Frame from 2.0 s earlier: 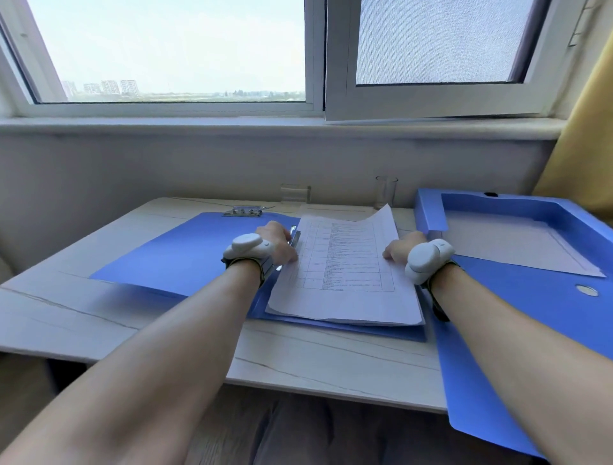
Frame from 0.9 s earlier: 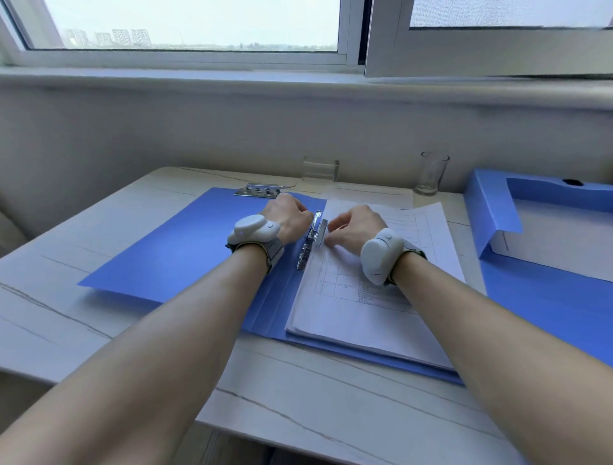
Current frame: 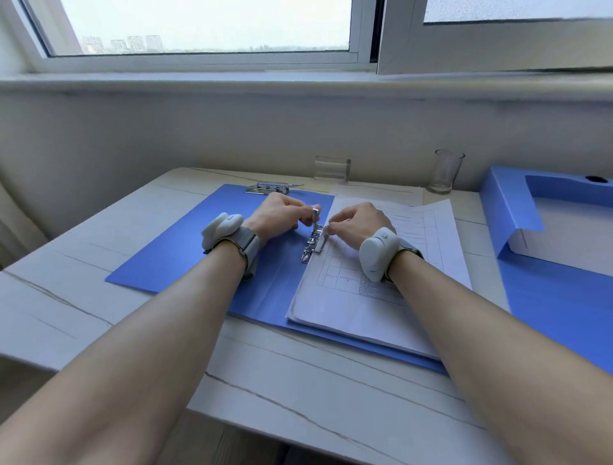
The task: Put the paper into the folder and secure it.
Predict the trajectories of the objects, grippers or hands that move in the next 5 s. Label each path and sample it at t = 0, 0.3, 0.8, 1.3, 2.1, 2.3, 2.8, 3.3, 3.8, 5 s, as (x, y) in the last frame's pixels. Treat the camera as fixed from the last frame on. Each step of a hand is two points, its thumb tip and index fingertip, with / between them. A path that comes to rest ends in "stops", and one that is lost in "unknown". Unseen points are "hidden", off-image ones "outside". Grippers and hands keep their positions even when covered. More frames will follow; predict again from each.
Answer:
stack of printed sheets: (378, 284) (376, 281) (379, 282) (381, 286) (379, 285) (381, 284) (386, 293) (387, 255) stops
red-lined writing paper: (380, 195) (380, 195) (380, 195) (380, 195) (380, 195) (380, 195) (380, 195) (380, 195) hidden (368, 179)
left hand: (319, 208)/(316, 223) (320, 220)/(316, 230) (320, 236)/(319, 235) (319, 240)/(321, 235) (318, 241)/(318, 238) (318, 240)/(319, 237) (319, 251)/(319, 246) (340, 178)/(335, 180) (341, 181)/(333, 190) (348, 179)/(343, 180)
right hand: (322, 228)/(324, 229) (324, 229)/(325, 229) (321, 227)/(327, 226) (322, 227)/(327, 226) (323, 228)/(331, 226) (323, 228)/(331, 226) (323, 238)/(330, 236) (364, 188)/(364, 187) (373, 201)/(371, 195) (378, 197)/(375, 188)

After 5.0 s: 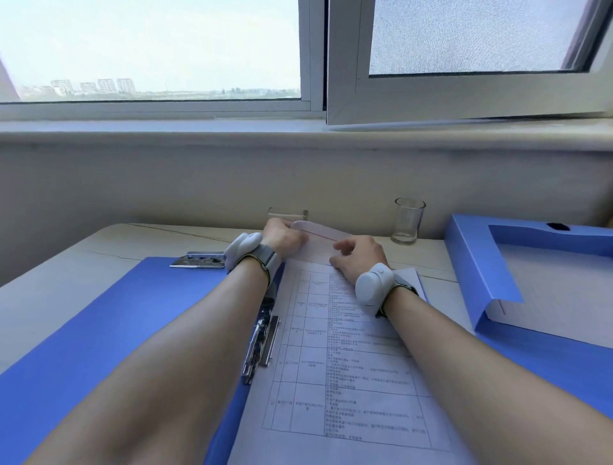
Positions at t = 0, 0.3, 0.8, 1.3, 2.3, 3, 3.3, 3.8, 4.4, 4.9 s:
red-lined writing paper: (319, 244) (332, 223) (315, 131) (101, 290) (123, 363) (130, 360) (135, 359) (138, 360) (143, 360) (144, 359)
left hand: (304, 235)/(300, 235) (297, 191)/(298, 191) (266, 74)/(270, 77) (158, 131)/(172, 124) (142, 264)/(149, 253) (171, 260)/(182, 217) (174, 262)/(187, 219) (176, 261)/(180, 236) (177, 261)/(179, 250) (175, 262)/(180, 248)
right hand: (338, 254)/(334, 244) (368, 218)/(379, 196) (395, 89)/(398, 104) (298, 128)/(291, 148) (254, 259)/(250, 272) (222, 264)/(208, 248) (222, 263)/(206, 246) (222, 265)/(209, 252) (222, 265)/(210, 249) (222, 264)/(212, 248)

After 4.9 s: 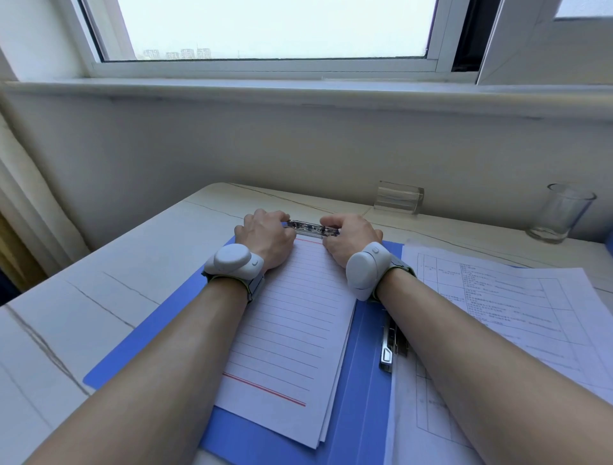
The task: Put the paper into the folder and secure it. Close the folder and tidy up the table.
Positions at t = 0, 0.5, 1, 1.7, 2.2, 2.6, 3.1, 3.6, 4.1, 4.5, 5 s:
red-lined writing paper: (290, 324) (291, 323) (274, 307) (273, 311) (260, 281) (363, 281) outside hidden hidden hidden hidden
blue clip folder: (366, 343) (366, 343) (366, 343) (355, 363) (357, 349) (381, 359) (477, 313) (364, 303) (302, 283) (296, 276) (311, 264)
left hand: (284, 226)/(286, 213) (284, 227)/(284, 213) (248, 247)/(227, 254) (266, 295)/(199, 285) (198, 194)/(174, 200) (364, 74)/(338, 96) outside/(591, 220) (440, 267)/(378, 250) (360, 267)/(324, 251) (388, 255)/(355, 238) outside
right hand: (332, 236)/(319, 217) (331, 236)/(319, 219) (326, 245)/(316, 222) (289, 318)/(307, 285) (279, 254)/(302, 226) (399, 80)/(383, 105) outside (474, 292)/(535, 283) (377, 277)/(393, 252) (419, 277)/(429, 253) outside

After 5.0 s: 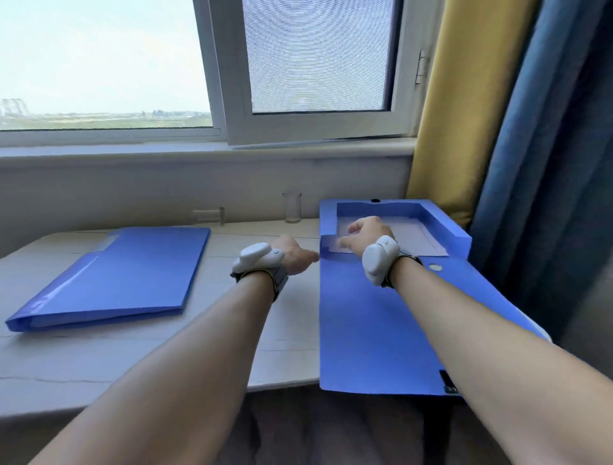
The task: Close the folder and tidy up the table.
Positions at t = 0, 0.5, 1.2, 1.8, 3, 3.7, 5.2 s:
blue clip folder: (125, 271) (125, 271) (125, 271) (125, 271) (125, 271) (125, 271) (147, 275)
blue file box: (397, 235) (376, 239) (365, 242) (366, 240) (373, 227) (372, 221) (332, 212)
left hand: (323, 254)/(302, 265) (350, 258)/(334, 263) (286, 269)/(303, 260) (286, 259)/(301, 257) (308, 224)/(296, 243) (316, 222)/(310, 243) (103, 257)/(89, 271)
right hand: (337, 241)/(346, 232) (445, 267)/(466, 270) (472, 274)/(455, 272) (457, 273)/(449, 267) (445, 233)/(456, 255) (419, 235)/(437, 246) (189, 257)/(192, 257)

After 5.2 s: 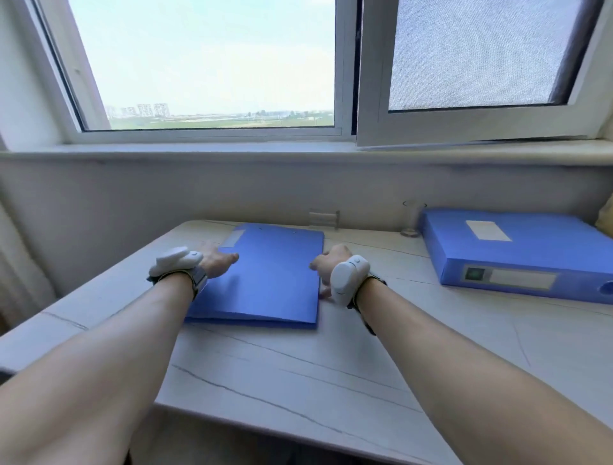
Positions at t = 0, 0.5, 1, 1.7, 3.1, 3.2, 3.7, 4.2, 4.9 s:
blue clip folder: (263, 273) (357, 267) (446, 261) (489, 254) (530, 239) (528, 247) stops
clear drinking glass: (324, 220) (324, 220) (324, 220) (324, 220) (324, 220) (324, 220) (324, 220) (325, 216) (341, 211)

